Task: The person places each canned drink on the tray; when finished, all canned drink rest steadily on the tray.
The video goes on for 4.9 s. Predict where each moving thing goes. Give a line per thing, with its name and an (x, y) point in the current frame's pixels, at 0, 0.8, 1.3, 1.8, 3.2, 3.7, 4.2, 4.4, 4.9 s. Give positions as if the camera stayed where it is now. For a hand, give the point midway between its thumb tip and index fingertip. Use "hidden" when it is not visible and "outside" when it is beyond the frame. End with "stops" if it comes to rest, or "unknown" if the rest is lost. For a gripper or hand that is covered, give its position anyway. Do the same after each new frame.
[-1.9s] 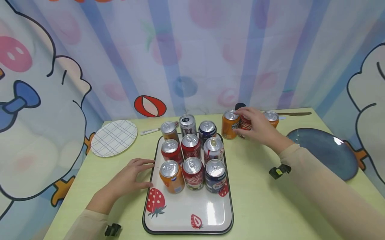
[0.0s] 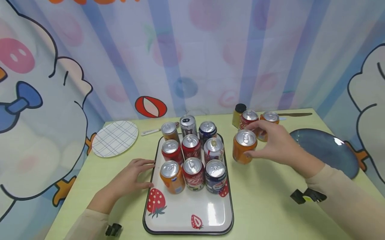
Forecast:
orange soda can: (244, 147) (204, 202) (175, 207) (173, 209) stops
red cola can: (248, 123) (248, 123) (248, 123) (248, 123) (248, 125) (248, 133) (249, 165) (242, 181) (211, 203)
right hand: (241, 141) (203, 192) (174, 199) (176, 197) (243, 119) (244, 128) (244, 158) (238, 173) (207, 196)

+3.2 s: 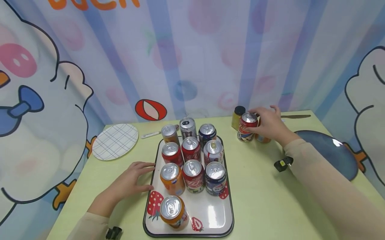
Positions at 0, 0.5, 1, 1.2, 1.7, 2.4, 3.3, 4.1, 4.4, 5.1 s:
red cola can: (247, 127) (247, 135) (249, 166) (241, 183) (211, 205) (196, 209) stops
orange soda can: (265, 135) (265, 135) (265, 135) (265, 135) (265, 135) (265, 135) (265, 135) (268, 129) (263, 139) (240, 188)
right hand: (243, 121) (244, 130) (244, 160) (237, 174) (207, 198) (193, 198) (261, 119) (259, 123) (256, 133) (236, 181)

